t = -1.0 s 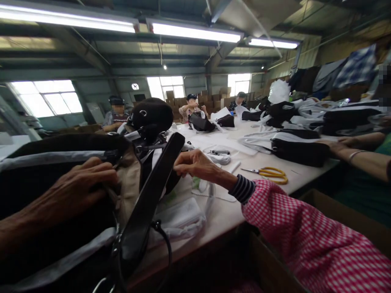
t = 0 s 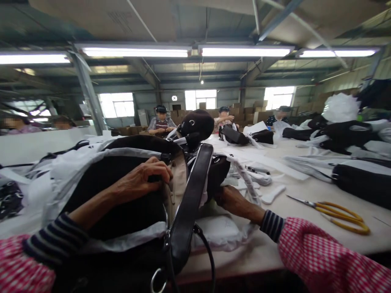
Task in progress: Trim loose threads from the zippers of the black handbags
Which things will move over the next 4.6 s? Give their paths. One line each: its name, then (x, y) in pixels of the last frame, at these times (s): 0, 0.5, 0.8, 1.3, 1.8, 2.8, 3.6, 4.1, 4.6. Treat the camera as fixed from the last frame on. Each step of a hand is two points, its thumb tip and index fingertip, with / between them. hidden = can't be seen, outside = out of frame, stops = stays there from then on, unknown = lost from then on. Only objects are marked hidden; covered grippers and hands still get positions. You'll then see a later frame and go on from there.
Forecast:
black handbag with beige lining and white-wrapped handles: (134, 203) (132, 202) (132, 206) (131, 205) (131, 205) (129, 203) (132, 210) (144, 186) (158, 182)
left hand: (163, 184)/(167, 186) (162, 183)/(166, 185) (158, 184)/(165, 184) (159, 183)/(165, 184) (156, 183)/(165, 184) (157, 176)/(165, 177) (168, 185)/(174, 178) (168, 176)/(173, 172) (175, 163)/(171, 166)
right hand: (219, 199)/(217, 203) (226, 201)/(220, 204) (228, 188)/(230, 194) (224, 200)/(226, 200) (224, 181)/(236, 190) (168, 172)/(166, 172) (176, 204)/(181, 198) (173, 195)/(174, 199) (172, 162)/(172, 160)

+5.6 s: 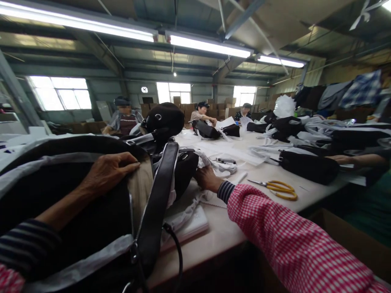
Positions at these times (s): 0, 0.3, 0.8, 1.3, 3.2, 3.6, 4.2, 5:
black handbag with beige lining and white-wrapped handles: (92, 212) (91, 215) (94, 213) (94, 215) hidden (112, 195) (93, 214) (98, 222)
right hand: (198, 178)/(195, 178) (219, 163)/(218, 171) (206, 174)/(208, 176) (220, 176)/(224, 180) (220, 159)/(221, 156) unknown

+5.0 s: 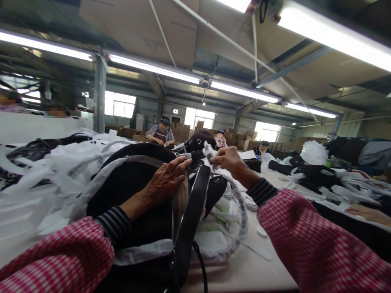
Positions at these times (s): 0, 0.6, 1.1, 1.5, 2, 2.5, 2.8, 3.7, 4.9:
left hand: (181, 178)/(182, 180) (180, 181)/(184, 183) (180, 180)/(186, 181) (179, 178)/(179, 181) (178, 178)/(175, 181) (176, 174)/(173, 179) (175, 173)/(171, 179) (175, 173)/(171, 178) (173, 179)/(176, 181)

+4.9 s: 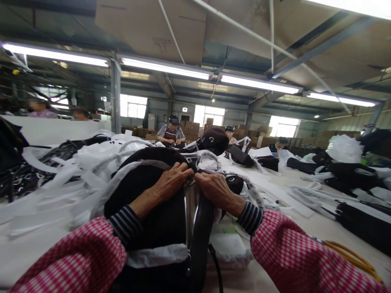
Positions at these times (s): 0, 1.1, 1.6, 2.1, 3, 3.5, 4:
left hand: (186, 177)/(189, 179) (190, 173)/(190, 173) (190, 172)/(188, 173) (187, 172)/(187, 175) (188, 175)/(186, 178) (187, 177)/(185, 180) (186, 190)/(189, 173)
right hand: (201, 182)/(197, 182) (203, 179)/(198, 177) (192, 168)/(193, 167) (190, 169)/(191, 172) (186, 173)/(190, 176) (184, 175)/(189, 179) (211, 174)/(210, 165)

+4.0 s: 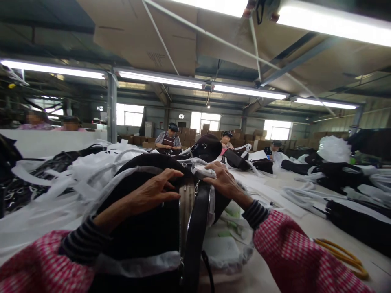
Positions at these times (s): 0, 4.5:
black handbag with beige lining and white-wrapped handles: (153, 221) (174, 115)
left hand: (179, 196)/(182, 180) (149, 139)/(145, 135)
right hand: (204, 180)/(203, 171) (204, 115)/(206, 118)

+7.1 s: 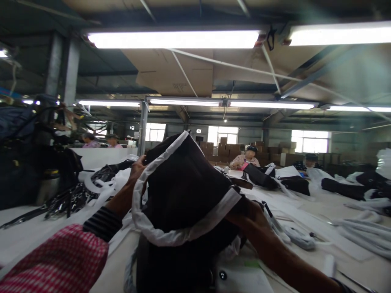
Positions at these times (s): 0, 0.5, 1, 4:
black handbag with white-wrapped handles: (185, 189) (179, 180) (182, 210) (175, 222)
right hand: (225, 211)/(224, 205) (223, 171)/(225, 171) (227, 180)/(225, 182) (204, 197)/(206, 195)

